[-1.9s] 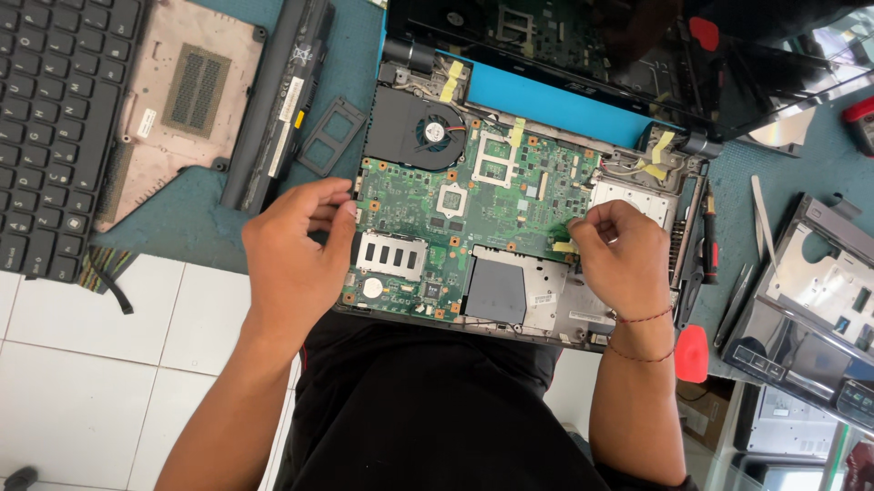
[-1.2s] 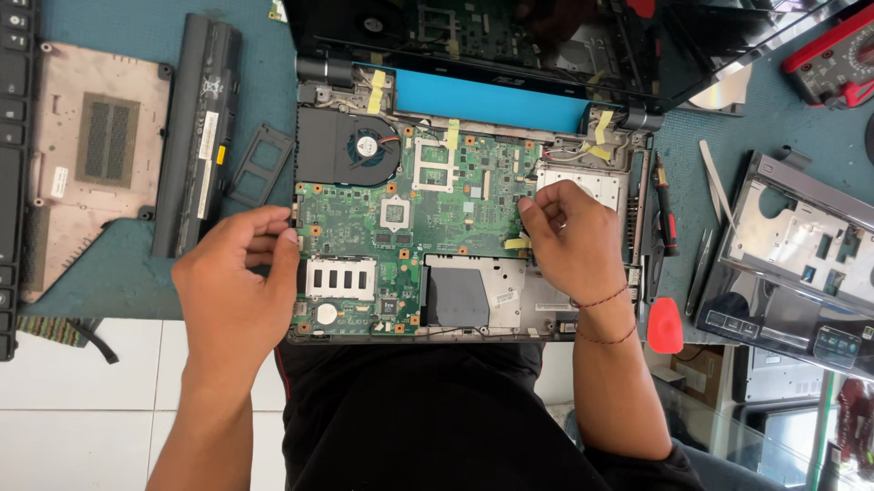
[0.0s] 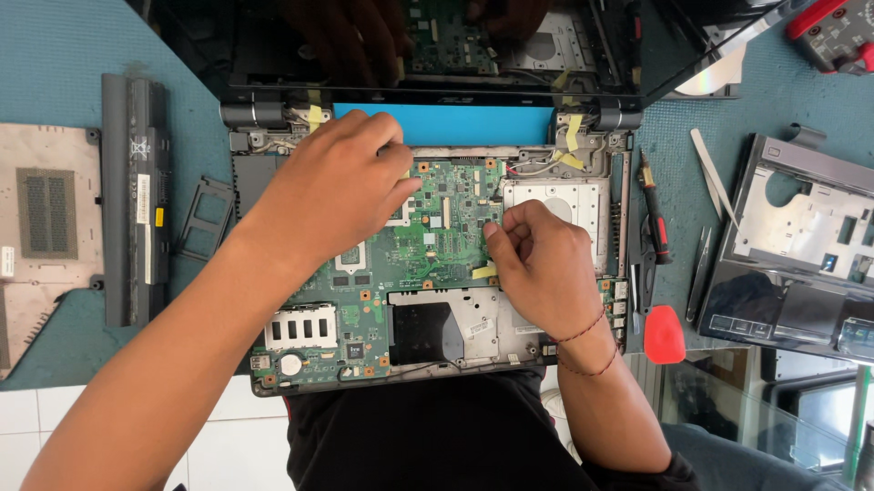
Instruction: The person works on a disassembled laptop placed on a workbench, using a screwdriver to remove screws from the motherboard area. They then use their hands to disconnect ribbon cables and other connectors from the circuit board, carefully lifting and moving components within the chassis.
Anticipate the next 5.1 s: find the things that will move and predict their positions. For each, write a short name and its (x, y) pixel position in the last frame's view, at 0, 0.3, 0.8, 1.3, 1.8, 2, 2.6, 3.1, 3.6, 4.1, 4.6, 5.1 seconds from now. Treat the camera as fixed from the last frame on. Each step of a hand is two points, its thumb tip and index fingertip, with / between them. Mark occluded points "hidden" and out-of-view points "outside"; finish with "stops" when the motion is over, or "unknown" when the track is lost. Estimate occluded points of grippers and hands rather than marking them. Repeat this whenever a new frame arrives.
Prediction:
green laptop motherboard: (370, 254) (370, 254) (372, 255) (372, 257) (373, 255) (374, 255) (373, 256) (373, 254) (373, 254) (386, 245) (370, 253) (336, 264)
left hand: (412, 173)/(394, 170) (411, 170)/(397, 176) (411, 155)/(399, 168) (392, 161)/(408, 159) (382, 167)/(411, 151) (349, 249)/(333, 207) (330, 401)/(295, 254) (333, 393)/(321, 281) (335, 388)/(319, 285) (244, 336)/(211, 279) (225, 292)/(209, 252) (221, 281)/(183, 298)
right hand: (497, 228)/(503, 237) (496, 230)/(503, 237) (494, 230)/(502, 237) (497, 232)/(504, 241) (495, 230)/(506, 241) (496, 231)/(507, 240) (497, 227)/(508, 235) (497, 223)/(507, 234) (496, 224)/(506, 232) (497, 223)/(507, 236) (501, 223)/(510, 233) (462, 217)/(487, 208)

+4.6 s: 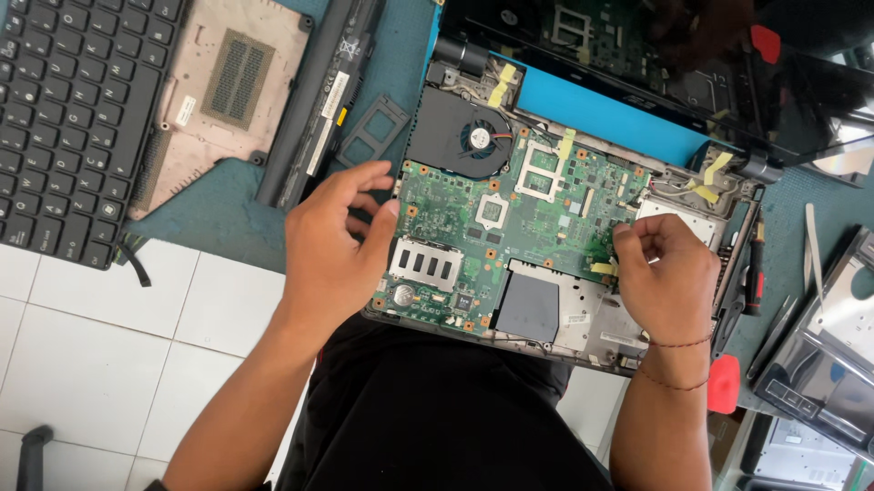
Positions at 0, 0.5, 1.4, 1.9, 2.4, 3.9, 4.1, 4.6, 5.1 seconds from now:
green laptop motherboard: (512, 217) (513, 215) (475, 213) (477, 212) (509, 221) stops
left hand: (389, 205)/(388, 164) (389, 195)/(359, 197) (385, 194)/(342, 195) (385, 193)/(344, 191) (390, 189)/(344, 197) (370, 254)/(365, 244) (363, 290)/(354, 276) (362, 289)/(318, 306) (367, 306)/(351, 286)
right hand: (626, 229)/(628, 242) (620, 208)/(644, 208) (456, 184)/(466, 175) (459, 189)/(471, 179) (526, 281)/(546, 221) (622, 251)/(627, 256) stops

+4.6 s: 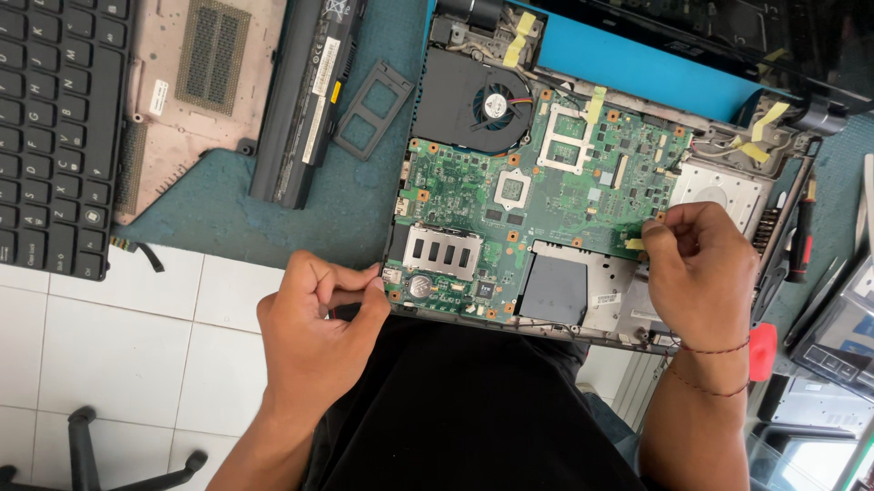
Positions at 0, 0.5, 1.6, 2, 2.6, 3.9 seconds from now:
left hand: (374, 284)/(329, 308) (381, 303)/(362, 282) (414, 315)/(385, 308) (457, 260)/(434, 254) (610, 127)/(603, 99) (628, 92)/(616, 101)

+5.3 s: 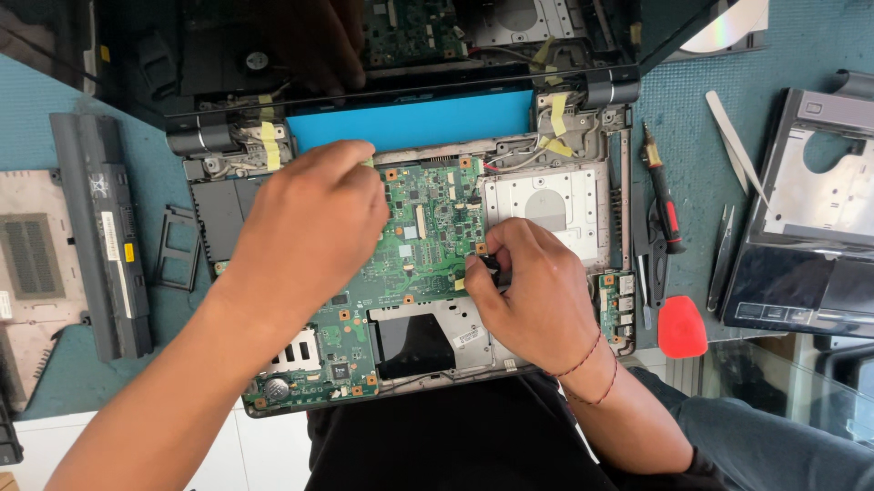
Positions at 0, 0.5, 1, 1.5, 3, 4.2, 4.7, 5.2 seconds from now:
strip of yellow tape: (369, 161) hidden hidden hidden (364, 158) hidden (360, 175) (347, 178)
left hand: (362, 184)/(344, 217) (372, 193)/(371, 174) (358, 192)/(362, 204) (372, 188)/(360, 188) (351, 193)/(360, 203) (360, 171)/(350, 188) (344, 236)/(351, 212) (363, 262)/(353, 216)
right hand: (478, 260)/(493, 259) (478, 260)/(494, 257) (476, 260)/(491, 256) (476, 259)/(491, 255) (476, 258)/(490, 252) (401, 272)/(381, 219) (386, 175)/(382, 193) (369, 172)/(369, 187)

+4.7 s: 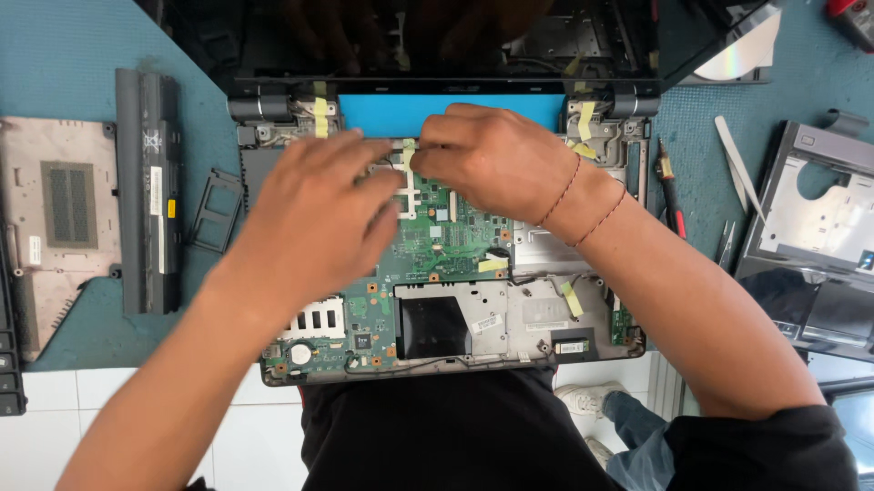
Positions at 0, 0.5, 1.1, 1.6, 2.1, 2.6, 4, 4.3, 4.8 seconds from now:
green laptop motherboard: (399, 250) (399, 250) (399, 250) (399, 250) (399, 250) (399, 250) (369, 251) (369, 249) (377, 247)
strip of yellow tape: (408, 154) (397, 155) (399, 159) (403, 151) (407, 142) stops
left hand: (394, 206)/(401, 186) (405, 234)/(402, 190) (410, 240)/(402, 189) (409, 239)/(401, 190) (410, 240)/(402, 189) (410, 240)/(402, 189) (334, 247)/(317, 184) (338, 243)/(325, 191) (347, 249)/(322, 227)
right hand: (434, 157)/(429, 172) (419, 151)/(418, 165) (427, 145)/(422, 154) (406, 137)/(420, 149) (414, 128)/(423, 136) (414, 124)/(419, 129) (507, 241)/(516, 244) stops

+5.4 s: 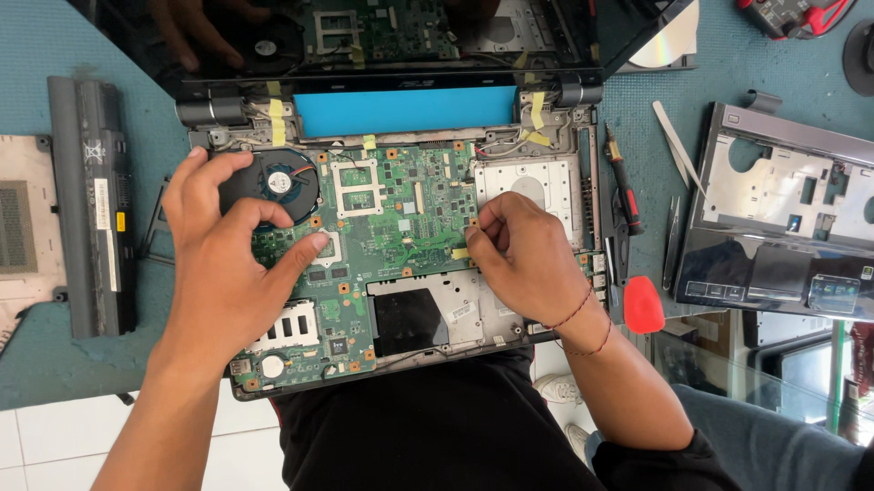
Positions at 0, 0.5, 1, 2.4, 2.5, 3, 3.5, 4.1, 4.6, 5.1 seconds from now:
thin black cable with white connector: (411, 353) (411, 353) (411, 353) (411, 353) (411, 353) (411, 353) (389, 365) (373, 375) (382, 389) (387, 380)
left hand: (319, 237)/(287, 235) (314, 234)/(286, 234) (301, 395)/(263, 264) (306, 412)/(303, 286) (304, 410)/(300, 286) (303, 411)/(301, 288) (309, 402)/(304, 283) (308, 399)/(307, 283) (305, 397)/(308, 280) (311, 395)/(315, 270)
right hand: (478, 234)/(484, 236) (478, 231)/(483, 235) (479, 230)/(485, 234) (478, 227)/(483, 231) (477, 229)/(482, 233) (459, 256)/(489, 236) (376, 386)/(392, 372) (369, 384)/(376, 383) (385, 387)/(406, 379) (426, 302)/(433, 289)

